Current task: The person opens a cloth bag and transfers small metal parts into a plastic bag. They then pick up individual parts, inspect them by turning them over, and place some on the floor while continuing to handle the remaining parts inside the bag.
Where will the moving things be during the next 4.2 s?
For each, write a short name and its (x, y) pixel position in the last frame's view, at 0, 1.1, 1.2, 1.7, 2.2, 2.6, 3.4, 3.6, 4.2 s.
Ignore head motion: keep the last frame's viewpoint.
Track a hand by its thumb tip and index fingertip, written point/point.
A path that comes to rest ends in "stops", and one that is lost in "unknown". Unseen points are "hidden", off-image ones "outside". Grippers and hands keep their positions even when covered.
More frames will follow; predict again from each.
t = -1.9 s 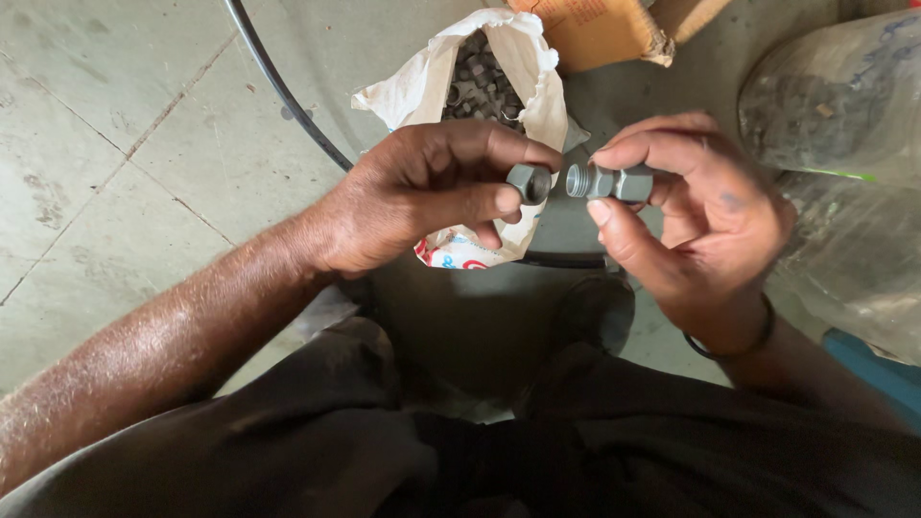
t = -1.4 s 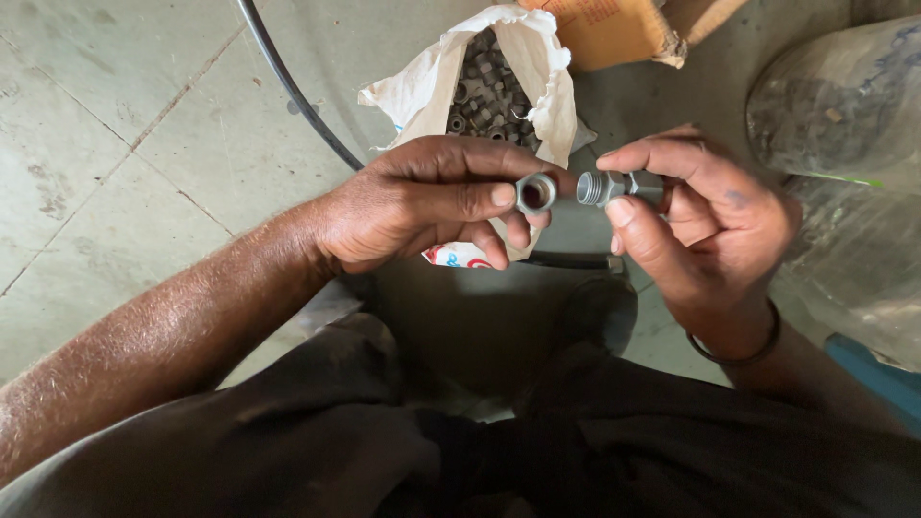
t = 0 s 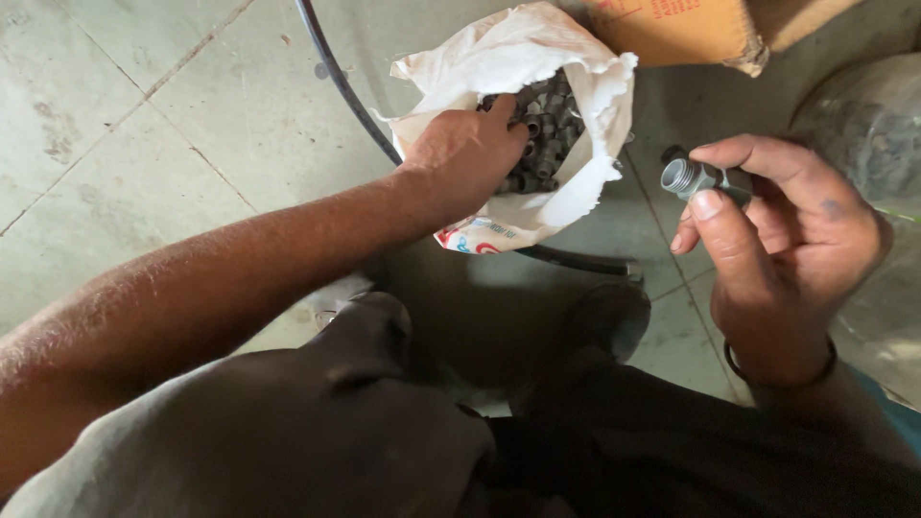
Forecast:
threaded metal fitting: (705, 181) (643, 195) (645, 195) (643, 197) (650, 194) (639, 207) (656, 185) (664, 196) (653, 191)
steel hex nut: hidden (591, 178) (593, 178) (590, 182) (602, 181) (609, 179) (621, 176) (625, 178) (638, 186)
left hand: (491, 164)/(505, 145) (590, 156)/(572, 164) (587, 156)/(578, 159) (593, 153)/(591, 164) (603, 165)/(607, 161) (617, 225)/(628, 203) (595, 185)/(589, 158) (618, 221)/(644, 197) (586, 200)/(641, 172)
right hand: (703, 193)/(711, 156) (620, 196)/(654, 160) (621, 197)/(655, 159) (624, 196)/(649, 165) (633, 194)/(664, 154) (641, 195)/(618, 178) (644, 201)/(666, 160) (640, 210)/(642, 165) (637, 207)/(650, 159)

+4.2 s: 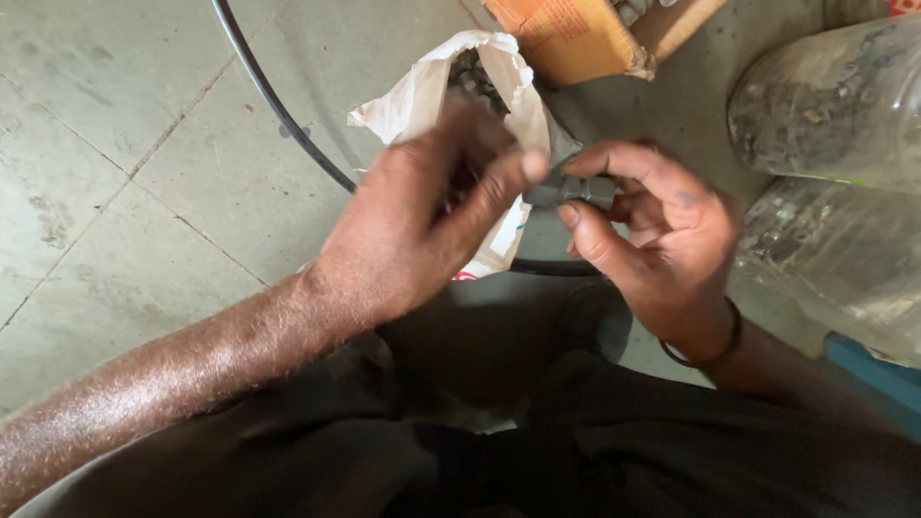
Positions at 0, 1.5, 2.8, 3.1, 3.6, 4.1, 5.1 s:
white cloth bag: (460, 108) (501, 144) (503, 163) (497, 159) (504, 160) (504, 155) (485, 134)
left hand: (504, 209)/(538, 177) (422, 188)/(397, 168) (439, 127)/(404, 135) (433, 116)/(403, 130) (441, 130)/(409, 159) (444, 134)/(409, 165) (463, 131)/(495, 198)
right hand: (571, 207)/(575, 161) (519, 154)/(512, 125) (508, 139)/(495, 120) (470, 124)/(462, 100) (504, 143)/(499, 130) (473, 114)/(468, 99) (537, 196)/(529, 163)

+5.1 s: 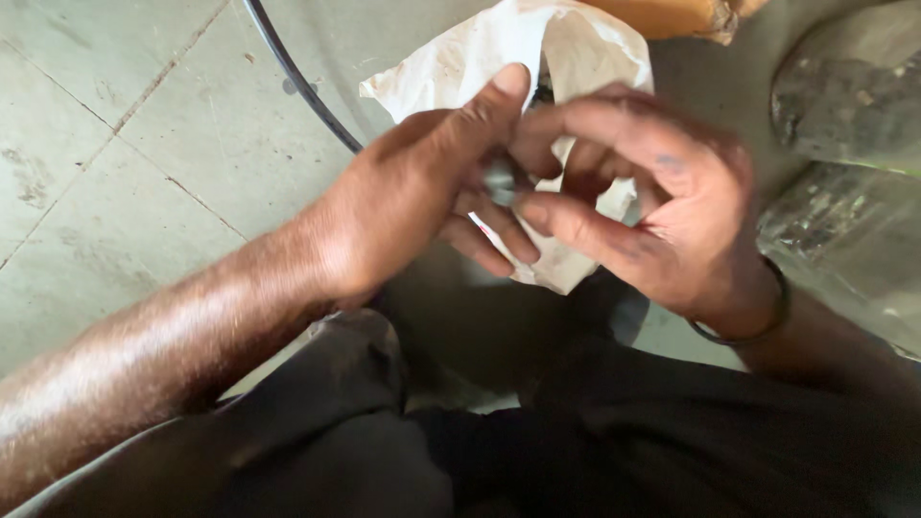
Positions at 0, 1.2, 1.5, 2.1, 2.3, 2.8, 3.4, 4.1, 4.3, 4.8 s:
white cloth bag: (532, 94) (544, 118) (554, 120) (564, 109) (560, 116) (554, 118) (551, 115) (552, 120) (572, 139) (569, 143)
left hand: (509, 87)/(535, 175) (471, 152)/(436, 167) (473, 143)/(439, 173) (468, 133)/(446, 166) (478, 142)/(444, 168) (468, 183)/(442, 199) (466, 183)/(424, 209) (472, 193)/(434, 217) (478, 199)/(432, 215) (487, 193)/(436, 219)
right hand: (585, 175)/(580, 134) (558, 71)/(553, 52) (560, 84)/(555, 62) (502, 162)/(485, 134) (511, 214)/(469, 170) (524, 207)/(516, 177) (508, 183)/(496, 166) (518, 168)/(489, 162) (547, 85)/(529, 67) (538, 102)/(523, 84)

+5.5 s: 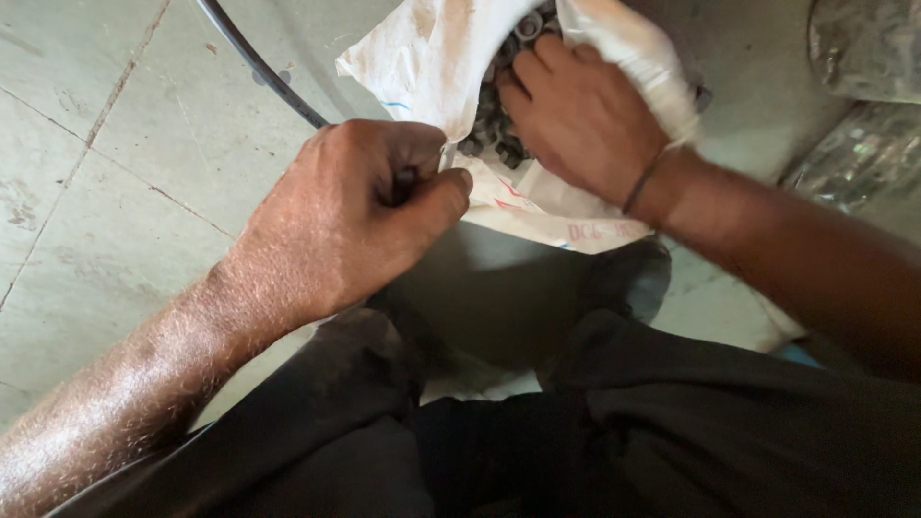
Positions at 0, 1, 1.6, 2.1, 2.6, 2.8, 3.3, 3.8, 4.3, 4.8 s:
white cloth bag: (511, 108) (533, 122) (519, 126) (536, 133) (530, 130) (530, 129) (524, 123) (519, 117) (525, 121) (475, 149)
small brass sleeve: hidden hidden hidden hidden hidden hidden hidden hidden (542, 131) (559, 106)
left hand: (452, 190)/(403, 223) (456, 205)/(397, 228) (467, 205)/(410, 227) (462, 206)/(405, 229) (460, 203)/(405, 225) (456, 205)/(403, 226) (462, 206)/(410, 228) (463, 206)/(408, 229) (470, 174)/(408, 231) (332, 49)/(420, 128)
right hand: (525, 117)/(513, 80) (524, 86)/(547, 83) (512, 136)/(520, 125) (534, 110)/(543, 104) (532, 111)/(553, 121) (534, 113)/(524, 101) (515, 119)/(513, 95) (522, 118)/(512, 101) (553, 134)/(527, 134) (608, 64)/(509, 76)

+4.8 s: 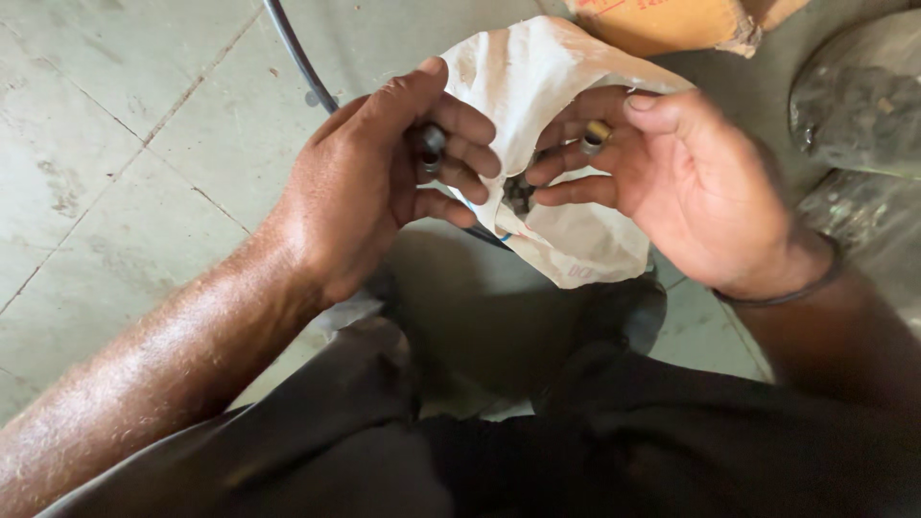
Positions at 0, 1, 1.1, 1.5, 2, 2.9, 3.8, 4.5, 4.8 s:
white cloth bag: (547, 144) (547, 144) (547, 144) (547, 144) (604, 163) (583, 151) (541, 105) (566, 154) (572, 151)
handful of small metal sleeves: (429, 151) (449, 174) (453, 174) (426, 173) hidden hidden (466, 204) hidden hidden
small brass sleeve: (596, 134) (528, 144) (465, 160) hidden hidden hidden (464, 183) hidden hidden
left hand: (418, 65)/(477, 139) (402, 62)/(505, 131) (403, 68)/(502, 131) (427, 107)/(452, 157) (492, 172)/(447, 211) (486, 179)/(473, 205) (455, 94)/(539, 200) (506, 155)/(436, 222) (486, 199)/(458, 224)
right hand: (643, 103)/(554, 104) (645, 88)/(458, 124) (547, 165)/(421, 105) (654, 92)/(536, 90) (532, 169)/(509, 125) (495, 114)/(490, 95) (511, 216)/(502, 166) (609, 146)/(610, 110) (548, 134)/(543, 129)

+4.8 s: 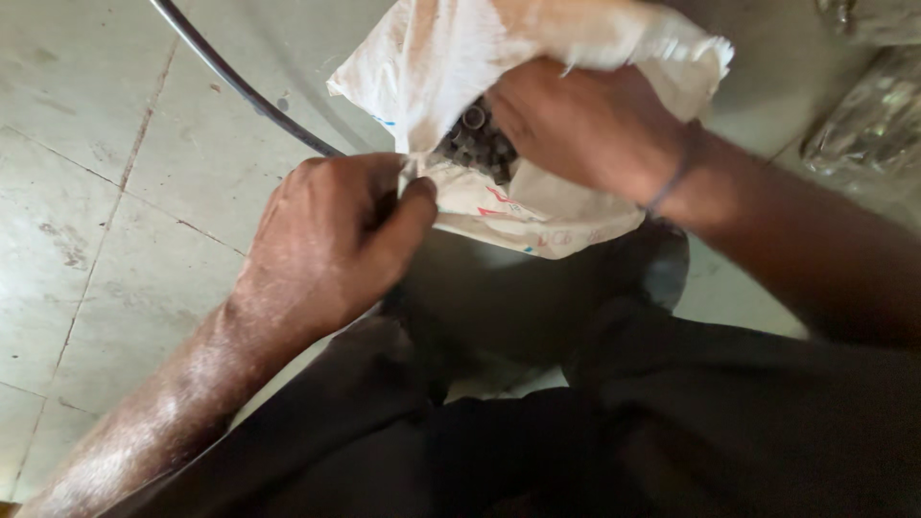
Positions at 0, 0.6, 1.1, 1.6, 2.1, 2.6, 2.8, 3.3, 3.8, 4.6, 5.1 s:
white cloth bag: (511, 115) (518, 106) (506, 105) (520, 119) (501, 119) (507, 121) (515, 120) (504, 110) (462, 57) stops
handful of small metal sleeves: hidden hidden hidden hidden hidden hidden hidden hidden (290, 154) (325, 187) (314, 177)
small brass sleeve: hidden hidden hidden hidden hidden hidden hidden hidden (269, 128) (302, 161) (290, 151)
left hand: (423, 193)/(401, 225) (391, 198)/(369, 229) (398, 184)/(394, 220) (397, 195)/(384, 235) (415, 205)/(395, 237) (409, 196)/(393, 232) (409, 194)/(389, 234) (425, 202)/(391, 242) outside/(357, 127) (194, 63)/(410, 109) (201, 79)/(386, 93)
right hand: (491, 98)/(488, 92) (539, 134)/(511, 117) (477, 153)/(456, 142) (488, 112)/(475, 96) (446, 126)/(436, 108) (459, 144)/(473, 117) (482, 79)/(465, 84) (420, 123)/(417, 108) (473, 139)/(470, 105) (376, 150)/(343, 114) (344, 226)/(304, 195)

